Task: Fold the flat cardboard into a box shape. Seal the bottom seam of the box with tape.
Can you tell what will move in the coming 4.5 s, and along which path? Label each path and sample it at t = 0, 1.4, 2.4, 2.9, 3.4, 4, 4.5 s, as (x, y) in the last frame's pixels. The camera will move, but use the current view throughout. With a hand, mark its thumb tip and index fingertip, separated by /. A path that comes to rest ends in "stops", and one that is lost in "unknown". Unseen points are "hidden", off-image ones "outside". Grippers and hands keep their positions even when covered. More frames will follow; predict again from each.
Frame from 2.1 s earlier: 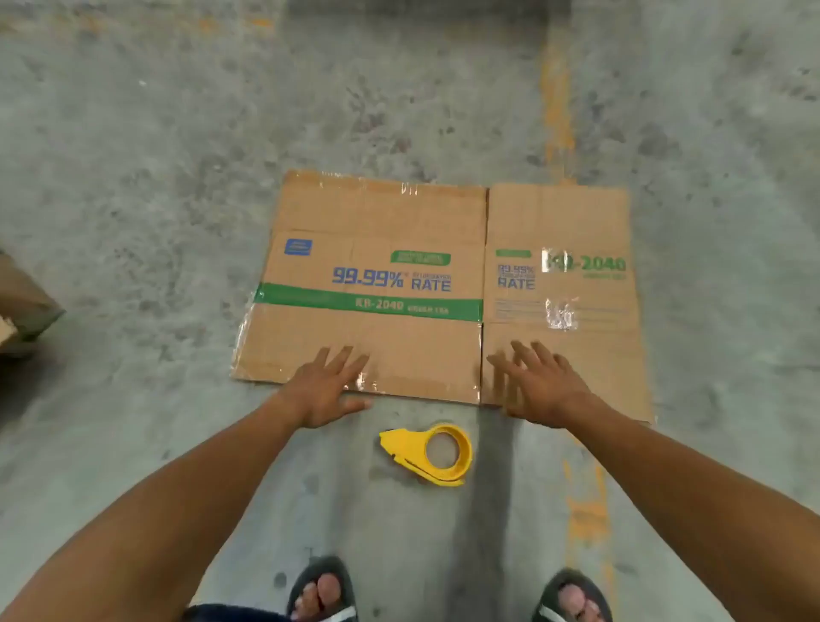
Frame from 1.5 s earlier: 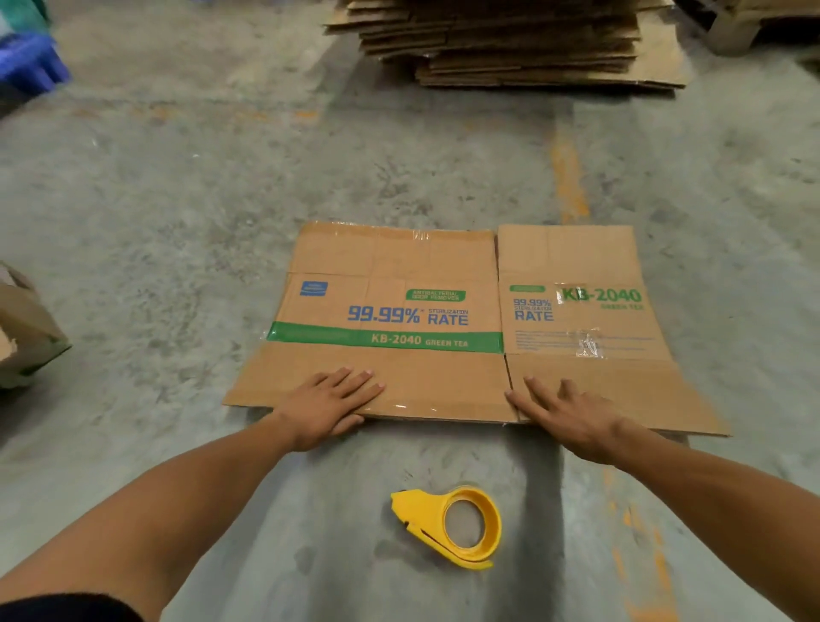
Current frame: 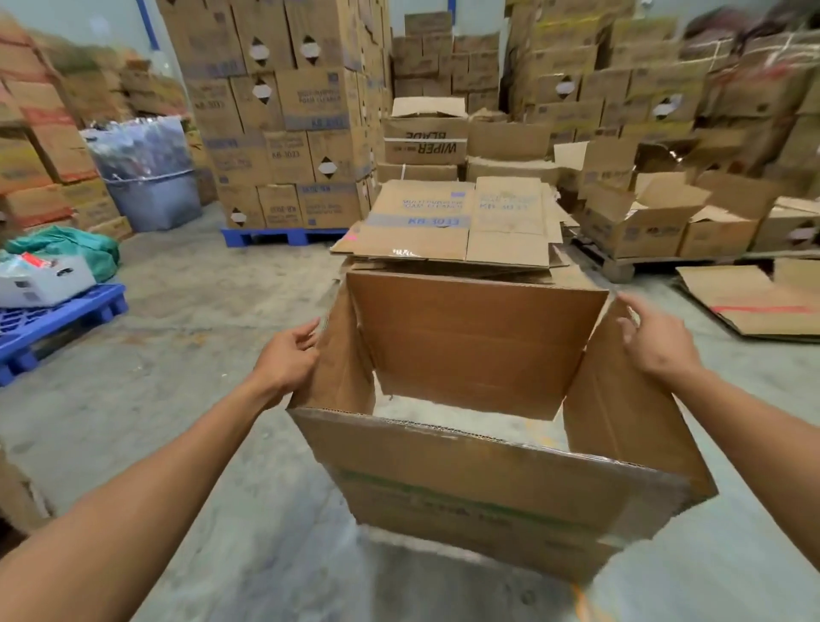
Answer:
brown cardboard box with green stripe: (484, 417) (474, 483) (472, 538) (478, 560) (475, 553) (483, 602) (488, 620)
left hand: (330, 348)/(322, 323) (415, 463)/(394, 409) (411, 522)/(384, 561) (396, 610)/(409, 518) (409, 554)/(398, 511) (402, 574)/(403, 530) (409, 590)/(404, 538)
right hand: (622, 321)/(619, 297) (497, 394)/(504, 366) (495, 419)/(501, 409) (512, 500)/(540, 533) (528, 525)/(524, 493) (545, 566)/(544, 526) outside

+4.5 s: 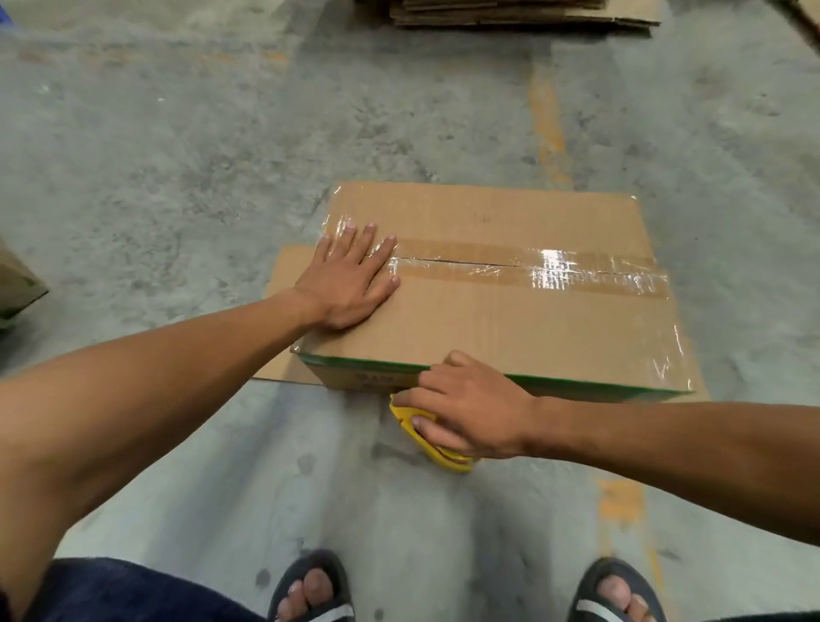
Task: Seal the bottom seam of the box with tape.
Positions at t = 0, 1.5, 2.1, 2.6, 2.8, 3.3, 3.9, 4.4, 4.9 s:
yellow tape dispenser with clear tape: (433, 433) (509, 174) (593, 138) (599, 159) (591, 166) (499, 198) (427, 227) stops
left hand: (396, 277)/(391, 234) (375, 148)/(393, 190) (499, 96)/(520, 163) (505, 153)/(513, 160) (480, 184)/(486, 181) (336, 199)/(337, 206) (300, 225)/(301, 241) (308, 242)/(312, 254) (289, 267)/(290, 266)
right hand: (414, 414)/(401, 395) (534, 98)/(476, 115) (619, 63)/(614, 106) (630, 77)/(563, 97) (624, 85)/(550, 111) (488, 171)/(465, 176) (404, 213)/(397, 215) stops

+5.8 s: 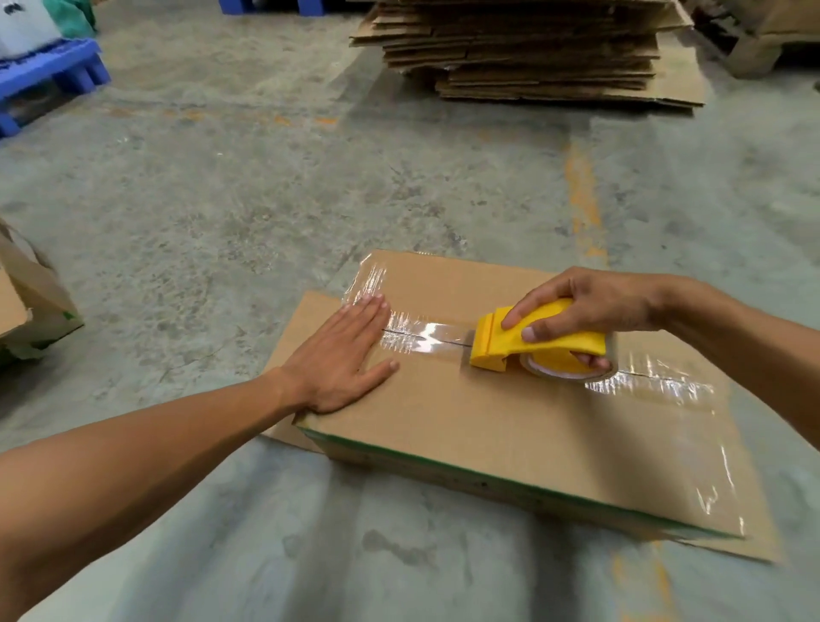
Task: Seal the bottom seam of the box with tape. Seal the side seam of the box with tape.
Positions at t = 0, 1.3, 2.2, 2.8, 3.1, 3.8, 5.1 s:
brown cardboard box with green stripe: (525, 398) (512, 381) (505, 367) (497, 368) (483, 366) (401, 374) (413, 383)
yellow tape dispenser with clear tape: (545, 341) (811, 397) outside outside outside (803, 287) outside
left hand: (394, 360)/(386, 300) (525, 394)/(513, 323) (740, 449)/(717, 355) (741, 433)/(723, 364) (762, 441)/(707, 415) (651, 397)/(625, 396) (672, 228)/(703, 262)
right hand: (524, 336)/(503, 325) (792, 391)/(747, 379) outside/(803, 381) (799, 469)/(808, 470) outside outside/(749, 219) outside/(781, 190)

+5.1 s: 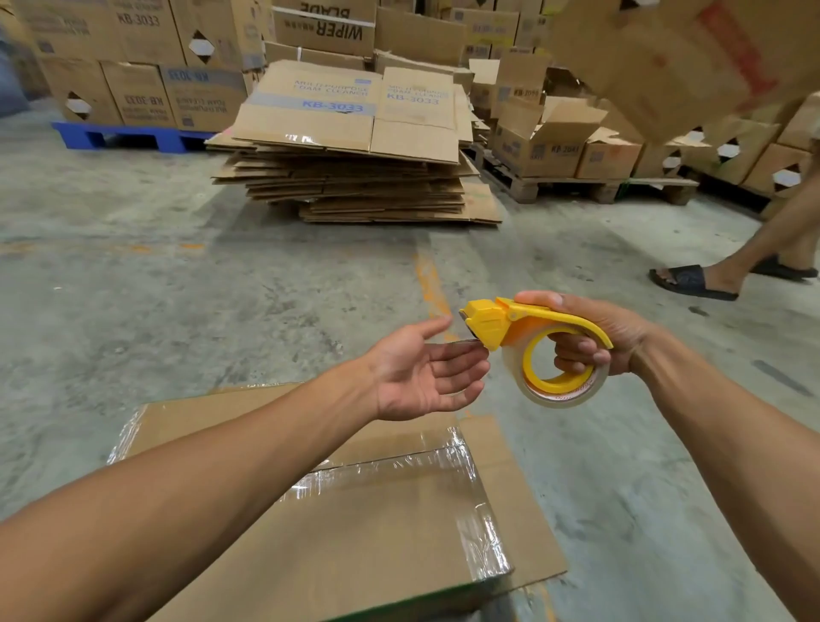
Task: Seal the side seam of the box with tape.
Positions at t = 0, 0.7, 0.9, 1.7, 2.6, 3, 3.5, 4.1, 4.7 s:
brown cardboard box with green stripe: (301, 510) (301, 510) (301, 510) (301, 510) (301, 510) (302, 505) (280, 506) (279, 489) (283, 479)
yellow tape dispenser with clear tape: (541, 348) (534, 445) (495, 428) (453, 420) (450, 426) (450, 433) (504, 607) (497, 530) (543, 574)
left hand: (463, 331)/(484, 352) (444, 361)/(449, 369) (446, 355)/(448, 361) (431, 356)/(432, 361) (433, 335)/(445, 355) (439, 376)/(459, 379) (438, 397)/(457, 376) (478, 448)/(506, 437) (471, 424)/(496, 412)
right hand: (554, 297)/(510, 303) (524, 414)/(506, 401) (484, 396)/(478, 384) (440, 388)/(442, 374) (438, 393)/(438, 380) (437, 392)/(437, 383) (492, 564)/(485, 543) (488, 495)/(481, 479) (535, 541)/(521, 518)

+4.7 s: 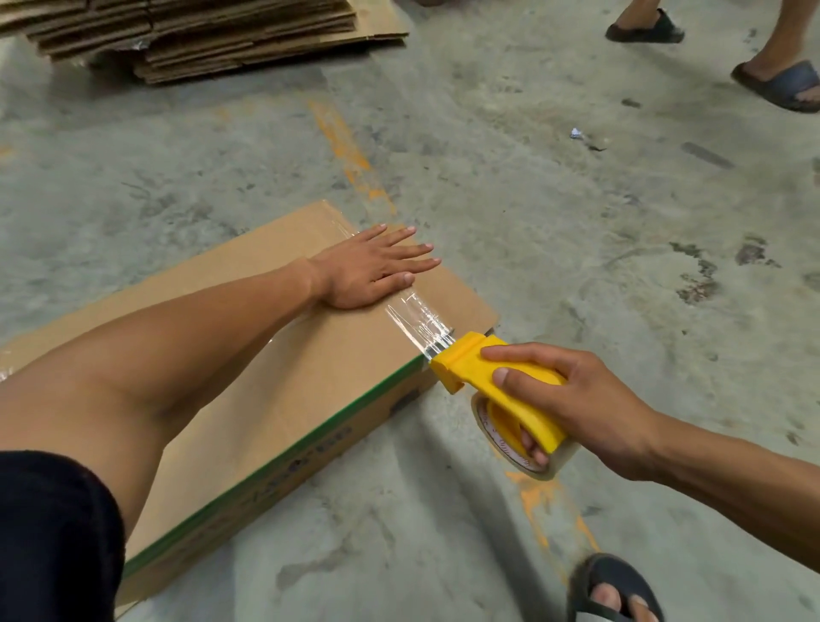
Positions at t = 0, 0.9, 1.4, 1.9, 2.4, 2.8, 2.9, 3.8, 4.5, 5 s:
brown cardboard box with green stripe: (218, 391) (214, 394) (240, 389) (260, 371) (377, 295) (404, 291) stops
yellow tape dispenser with clear tape: (509, 398) (535, 392) (371, 237) (109, 336) (210, 286) (361, 236) (403, 230) (450, 269) (377, 316) (373, 320)
left hand: (411, 274)/(438, 256) (449, 339)/(466, 303) (326, 411)/(328, 338) (86, 508)/(102, 440) (346, 387)/(349, 345) (428, 353)/(447, 332) (401, 305)/(420, 308) (348, 278)/(355, 278) (241, 255)/(243, 264) (243, 262)/(248, 271)
right hand: (497, 370)/(479, 352) (504, 348)/(505, 368) (351, 188)/(347, 188) (67, 293)/(69, 288) (168, 234)/(152, 231) (347, 168)/(311, 176) (389, 154)/(347, 167) (446, 213)/(404, 224) (356, 295)/(336, 287) (349, 303)/(330, 295)

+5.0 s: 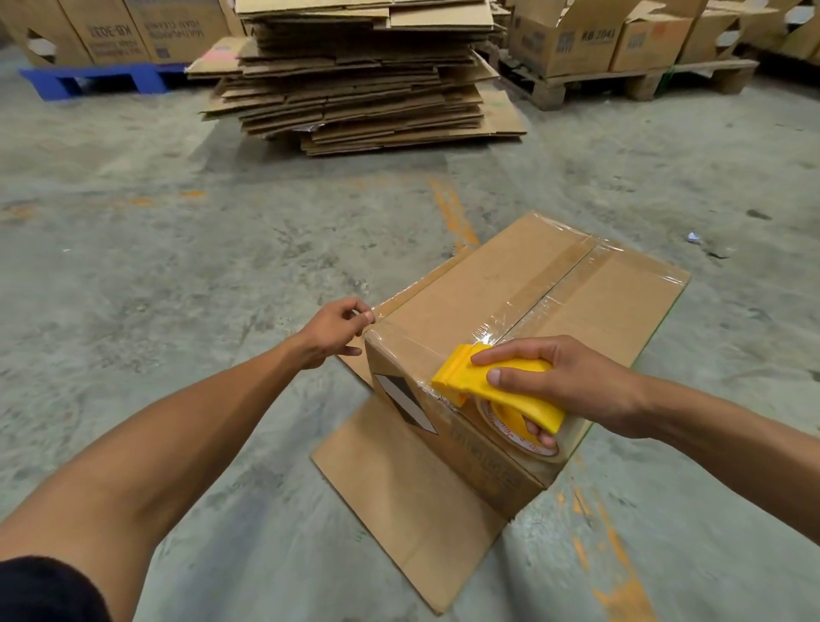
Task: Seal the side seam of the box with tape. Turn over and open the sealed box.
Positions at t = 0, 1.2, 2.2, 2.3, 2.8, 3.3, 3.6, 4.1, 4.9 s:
brown cardboard box with green stripe: (512, 359) (510, 360) (515, 353) (515, 352) (516, 348) (510, 346) (498, 350) (468, 351) (452, 345)
yellow tape dispenser with clear tape: (504, 395) (499, 404) (630, 507) (632, 509) (668, 547) (653, 554) (617, 560) (461, 548) (473, 521)
left hand: (372, 314)/(374, 322) (431, 361)/(449, 330) (525, 420)/(551, 384) (525, 422)/(552, 385) (538, 439)/(560, 388) (562, 466)/(565, 387) (478, 460)/(508, 389) (333, 426)/(356, 374) (336, 327)/(315, 303)
right hand: (485, 375)/(466, 364) (482, 383)/(467, 372) (606, 483)/(584, 465) (609, 483)/(584, 463) (641, 489)/(615, 488) (609, 500)/(601, 509) (572, 525)/(560, 526) (516, 580)/(437, 583) (533, 291)/(532, 266)

